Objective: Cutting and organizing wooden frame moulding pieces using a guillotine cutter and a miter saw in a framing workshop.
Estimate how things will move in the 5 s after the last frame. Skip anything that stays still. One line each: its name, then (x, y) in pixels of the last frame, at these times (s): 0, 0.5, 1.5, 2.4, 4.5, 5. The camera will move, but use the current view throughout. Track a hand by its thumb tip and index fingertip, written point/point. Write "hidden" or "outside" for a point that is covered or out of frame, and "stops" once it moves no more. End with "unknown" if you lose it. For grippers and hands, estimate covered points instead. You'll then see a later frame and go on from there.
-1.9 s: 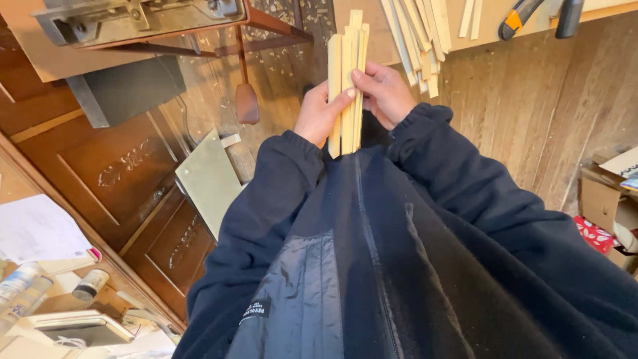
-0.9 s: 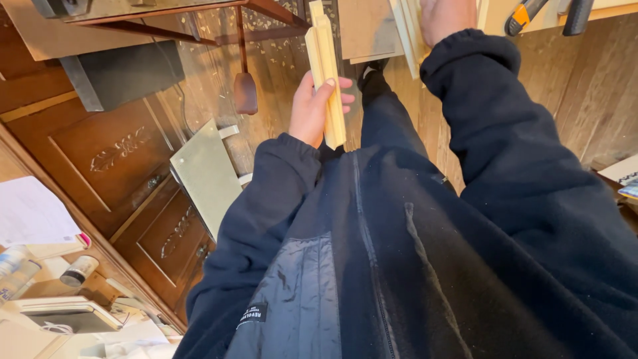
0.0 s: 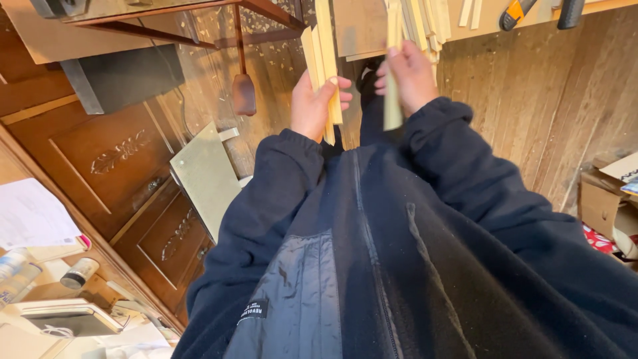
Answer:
small bunch of short wooden moulding strips: (323, 78) (324, 83) (342, 88) (351, 82) hidden hidden
large bundle of long wooden moulding strips: (424, 20) (424, 20) (424, 20) (424, 20) outside outside
left hand: (332, 80)/(335, 73) (332, 85)/(335, 77) (345, 92)/(347, 82) (347, 83)/(344, 72) outside (402, 20)/(383, 14)
right hand: (391, 51)/(384, 49) (422, 1)/(429, 1) (367, 69)/(353, 65) (368, 72)/(352, 66) (412, 26)/outside (411, 27)/outside

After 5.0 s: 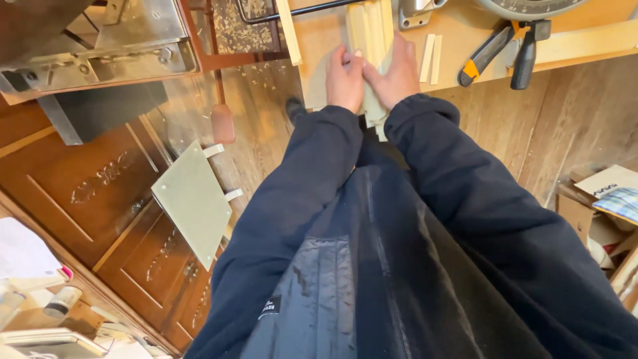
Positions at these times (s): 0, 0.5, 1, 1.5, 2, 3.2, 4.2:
large bundle of long wooden moulding strips: (371, 40) (359, 60) (361, 80) (384, 100) (390, 57) (397, 50) outside
left hand: (358, 54)/(342, 45) (348, 80)/(353, 81) (352, 100)/(360, 91) (395, 139)/(389, 107) (396, 76)/(388, 30) (393, 76)/(389, 16) (533, 199)/(544, 162)
right hand: (363, 64)/(388, 27) (356, 88)/(375, 61) (358, 107)/(376, 84) (362, 139)/(396, 105) (366, 68)/(374, 42) (365, 63)/(376, 40) (497, 199)/(573, 166)

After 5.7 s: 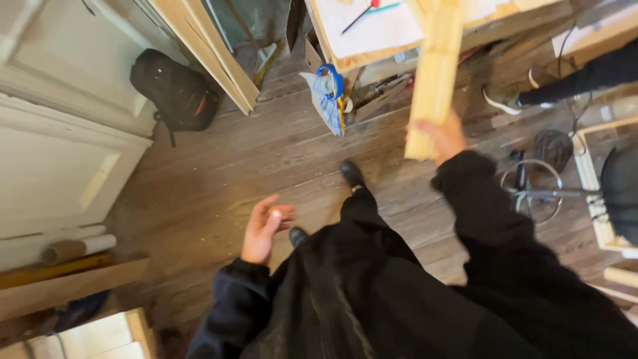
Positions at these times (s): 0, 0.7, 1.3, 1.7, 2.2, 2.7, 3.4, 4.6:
large bundle of long wooden moulding strips: (435, 75) (436, 22) (409, 19) hidden hidden hidden hidden hidden
handful of thin wooden offcuts: hidden hidden hidden hidden hidden hidden (16, 282) (12, 333)
left hand: (278, 212)/(278, 196) (253, 221)/(254, 217) (246, 231)/(247, 226) (278, 206)/(279, 214) (260, 271)/(268, 285) (236, 333)/(250, 347) (230, 320)/(237, 317) (234, 355)/(240, 351)
right hand: (416, 123)/(423, 103) (421, 62)/(460, 32) (385, 64)/(404, 40) (321, 160)/(316, 148) (299, 189)/(292, 178) (202, 265)/(198, 257) (27, 293)/(8, 275) (75, 326)/(58, 337)

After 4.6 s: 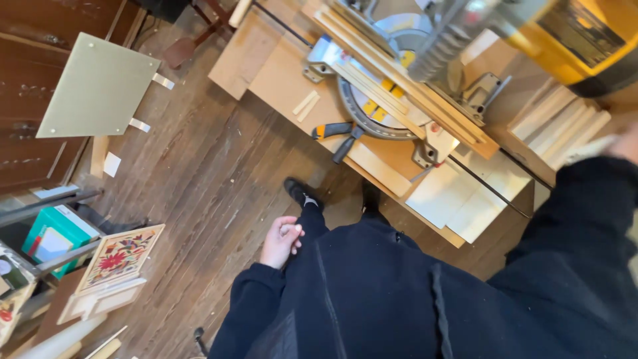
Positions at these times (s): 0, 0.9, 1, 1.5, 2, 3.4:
handful of thin wooden offcuts: (590, 150) (269, 32) (271, 25) (292, 50) stops
short flat wooden moulding strip: hidden hidden hidden (256, 27) outside outside
left hand: (298, 228)/(295, 220) (163, 129)/(165, 122) (150, 113)/(152, 107) (146, 28)/(156, 28) outside outside
right hand: (504, 152)/(522, 141) (266, 33)/(267, 28) (265, 26)/(266, 20) (244, 35)/(259, 37) (198, 36)/(215, 37) outside

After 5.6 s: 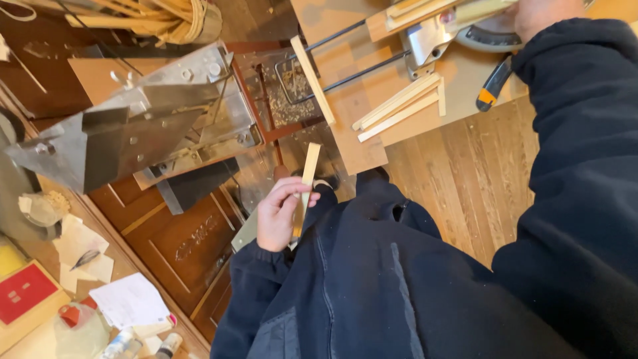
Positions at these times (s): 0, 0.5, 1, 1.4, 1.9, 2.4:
short flat wooden moulding strip: (307, 184) (298, 206) (276, 181) (291, 196) (290, 202) (247, 206)
thin wooden offcut: hidden (474, 104) (372, 170) (309, 210) (308, 212) (272, 212)
mitred wooden moulding strip: hidden (448, 87) (316, 194) (302, 194) (301, 203) (254, 206)
left hand: (296, 195)/(307, 191) (292, 203)/(291, 184) (269, 199)/(273, 195) (282, 209)/(280, 203) (287, 219)/(282, 208) (244, 219)/(237, 205)

